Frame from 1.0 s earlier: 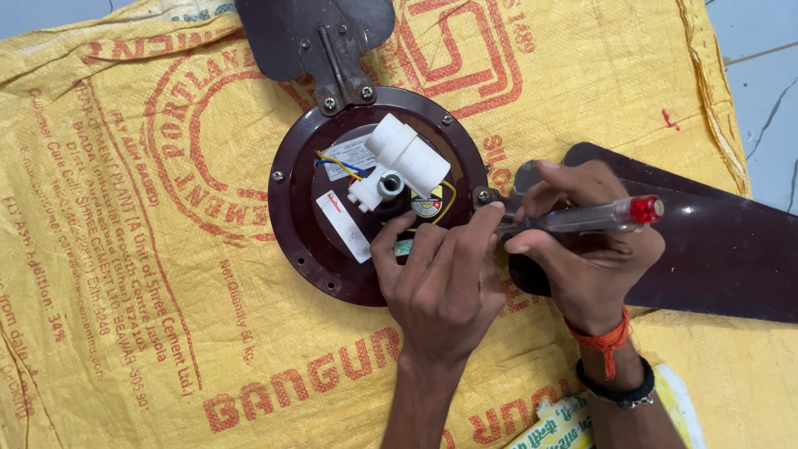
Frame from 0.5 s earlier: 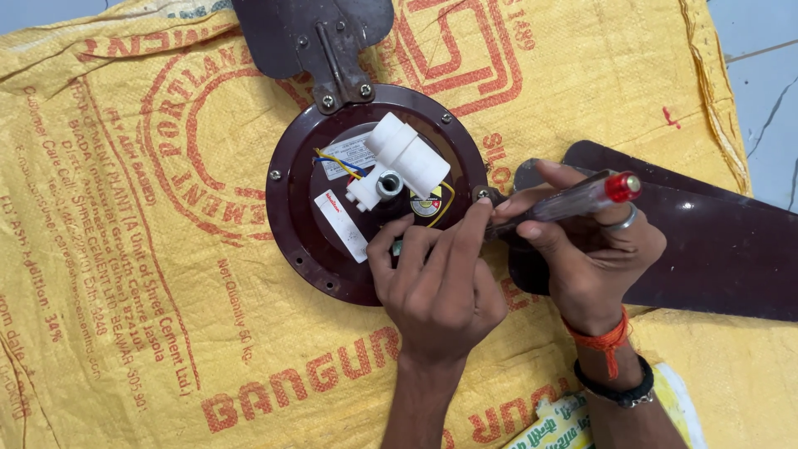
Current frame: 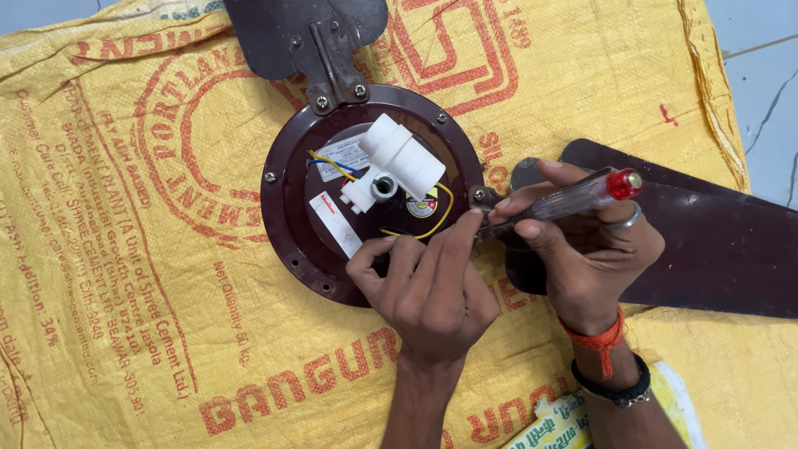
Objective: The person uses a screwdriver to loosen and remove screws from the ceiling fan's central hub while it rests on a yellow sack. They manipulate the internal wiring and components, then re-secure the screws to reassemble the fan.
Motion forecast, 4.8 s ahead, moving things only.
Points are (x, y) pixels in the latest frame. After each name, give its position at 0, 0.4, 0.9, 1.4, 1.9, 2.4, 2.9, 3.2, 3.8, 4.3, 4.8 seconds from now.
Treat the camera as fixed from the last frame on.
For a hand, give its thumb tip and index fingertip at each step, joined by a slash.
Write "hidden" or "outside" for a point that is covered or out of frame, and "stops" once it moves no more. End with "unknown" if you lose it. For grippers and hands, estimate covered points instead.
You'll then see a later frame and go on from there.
clear screwdriver with red cap: (565, 203) (566, 202) (561, 200) (558, 207) (556, 216) (560, 220) (565, 217) (566, 224) (565, 220) (560, 228) (553, 227)
left hand: (446, 244)/(469, 208) (443, 241)/(469, 207) (444, 239)/(468, 206) (440, 244)/(454, 190) (442, 242)/(452, 187) (443, 243)/(452, 183) (443, 240)/(453, 183) (444, 241)/(456, 184) stops
right hand: (521, 214)/(545, 173) (521, 213)/(545, 176) (519, 213)/(545, 173) (528, 219)/(613, 149) (508, 230)/(626, 188) (524, 234)/(635, 193) (542, 223)/(660, 190) (523, 224)/(662, 191) (517, 232)/(640, 186) (513, 236)/(612, 187) (541, 231)/(617, 185)

